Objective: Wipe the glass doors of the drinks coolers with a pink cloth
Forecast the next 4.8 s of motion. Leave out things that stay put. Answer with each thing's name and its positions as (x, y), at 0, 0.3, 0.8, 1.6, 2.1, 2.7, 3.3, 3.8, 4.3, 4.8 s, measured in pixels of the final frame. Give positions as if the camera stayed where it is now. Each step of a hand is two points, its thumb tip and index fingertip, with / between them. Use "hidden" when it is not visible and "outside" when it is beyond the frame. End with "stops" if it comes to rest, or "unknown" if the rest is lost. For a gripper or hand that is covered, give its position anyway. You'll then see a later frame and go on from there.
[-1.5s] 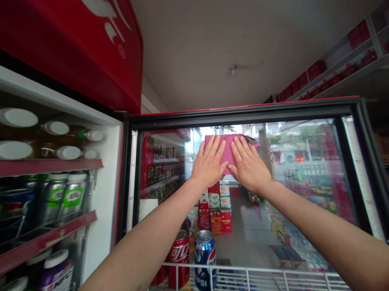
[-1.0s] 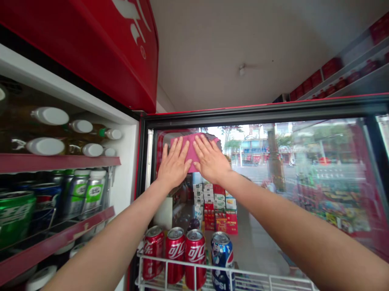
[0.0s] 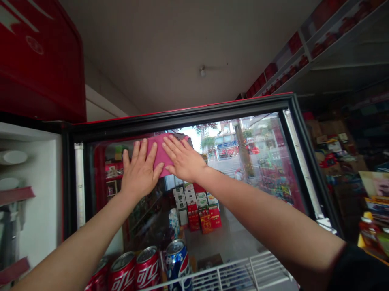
pink cleaning cloth: (160, 154) (192, 148) (236, 139) (259, 143) (265, 166) (263, 168) (226, 171) (189, 178) (161, 189) (123, 208)
left hand: (162, 163)/(155, 144) (193, 156)/(186, 136) (239, 148)/(231, 129) (261, 151)/(255, 132) (265, 176)/(260, 156) unknown
right hand: (165, 166)/(162, 144) (196, 159)/(192, 138) (240, 150)/(236, 130) (261, 154)/(259, 134) (267, 179)/(266, 156) (265, 183)/(272, 160) (226, 185)/(231, 161) (191, 193)/(187, 168) (163, 206)/(156, 180) (123, 227)/(121, 199)

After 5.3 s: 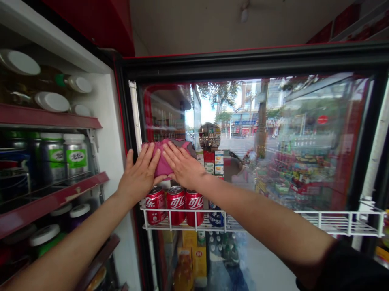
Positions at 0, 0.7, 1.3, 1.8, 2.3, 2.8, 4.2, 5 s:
pink cleaning cloth: (163, 159) (192, 153) (243, 154) (279, 158) (316, 159) (334, 108) (270, 96) (213, 100)
left hand: (164, 173)/(161, 149) (194, 169)/(189, 144) (242, 170)/(243, 144) (280, 175)/(281, 149) (317, 176)/(319, 148) (337, 117)/(338, 94) (267, 108)/(267, 82) (211, 111)/(209, 86)
right hand: (168, 174)/(162, 151) (196, 171)/(191, 147) (243, 172)/(243, 148) (278, 176)/(280, 152) (311, 175)/(321, 149) (324, 124)/(336, 97) (267, 109)/(274, 80) (214, 112)/(214, 86)

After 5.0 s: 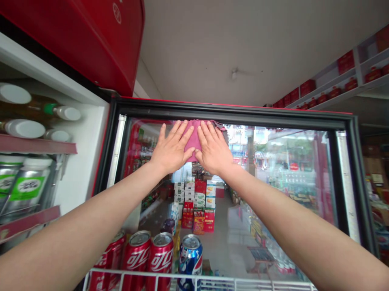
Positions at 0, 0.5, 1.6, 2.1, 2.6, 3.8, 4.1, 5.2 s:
pink cleaning cloth: (196, 139) (168, 136) (144, 145) (140, 176) (138, 190) (143, 203) (152, 203) (241, 205)
left hand: (193, 149)/(192, 127) (166, 146)/(165, 125) (142, 157)/(142, 135) (136, 189)/(138, 165) (132, 206)/(136, 179) (88, 243)/(104, 222) (96, 248)/(111, 225) (206, 239)/(213, 217)
right hand: (195, 150)/(197, 127) (168, 149)/(171, 126) (143, 158)/(146, 135) (138, 192)/(139, 166) (133, 210)/(136, 181) (135, 229)/(120, 226) (146, 231)/(129, 227) (232, 227)/(220, 210)

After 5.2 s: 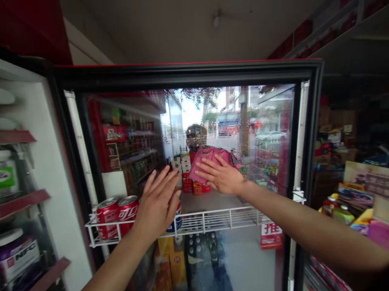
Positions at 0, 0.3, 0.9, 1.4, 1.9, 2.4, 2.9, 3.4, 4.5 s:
pink cleaning cloth: (213, 165) (235, 156) (274, 151) (277, 140) (273, 104) (279, 110) (278, 142) (255, 137) (243, 122)
left hand: (177, 193)/(182, 176) (202, 186)/(207, 169) (232, 183)/(240, 168) (234, 182)/(243, 167) (242, 176)/(251, 160) (250, 179)/(258, 163) (244, 187)/(251, 170) (225, 197)/(229, 177) (184, 184)/(177, 161)
right hand: (206, 183)/(194, 172) (224, 170)/(218, 154) (258, 159)/(264, 141) (261, 143)/(266, 125) (256, 112)/(260, 92) (264, 111)/(272, 93) (262, 145)/(270, 126) (239, 142)/(246, 122) (225, 125)/(234, 106)

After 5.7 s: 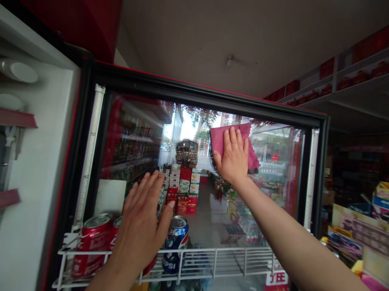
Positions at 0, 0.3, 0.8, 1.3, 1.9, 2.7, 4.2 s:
pink cleaning cloth: (233, 147) (212, 133) (174, 166) (211, 144) (175, 124) (132, 168) (270, 190)
left hand: (169, 203)/(165, 176) (159, 205)/(154, 177) (157, 203)/(152, 175) (136, 204)/(130, 174) (122, 209)/(118, 180) (112, 219)/(106, 186) (251, 218)/(250, 192)
right hand: (215, 150)/(225, 129) (194, 137)/(204, 115) (159, 190)/(152, 165) (193, 154)/(197, 132) (154, 130)/(161, 107) (117, 190)/(101, 173) (255, 204)/(254, 184)

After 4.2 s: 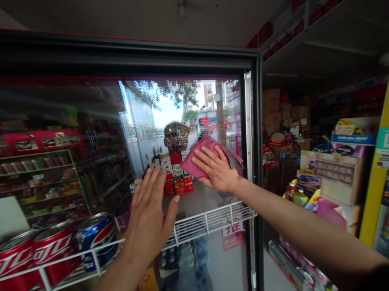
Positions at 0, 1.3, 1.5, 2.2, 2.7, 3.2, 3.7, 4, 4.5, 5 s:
pink cleaning cloth: (210, 160) (225, 116) (226, 137) (167, 166) (181, 115) (222, 113) (182, 103) (156, 136) (184, 125) (121, 110)
left hand: (174, 198)/(166, 172) (213, 189)/(208, 165) (212, 194)/(205, 169) (175, 215)/(161, 188) (174, 205)/(164, 177) (144, 207)/(133, 179) (124, 206)/(107, 178) (137, 202)/(121, 175) (129, 206)/(110, 178) (99, 219)/(78, 192)
right hand: (199, 178)/(191, 158) (211, 125)/(219, 102) (212, 145)/(219, 122) (155, 184)/(142, 166) (168, 135)/(160, 108) (203, 116)/(213, 92) (162, 109)/(169, 82) (142, 157)/(135, 133) (165, 130)/(171, 105) (102, 123)/(93, 90)

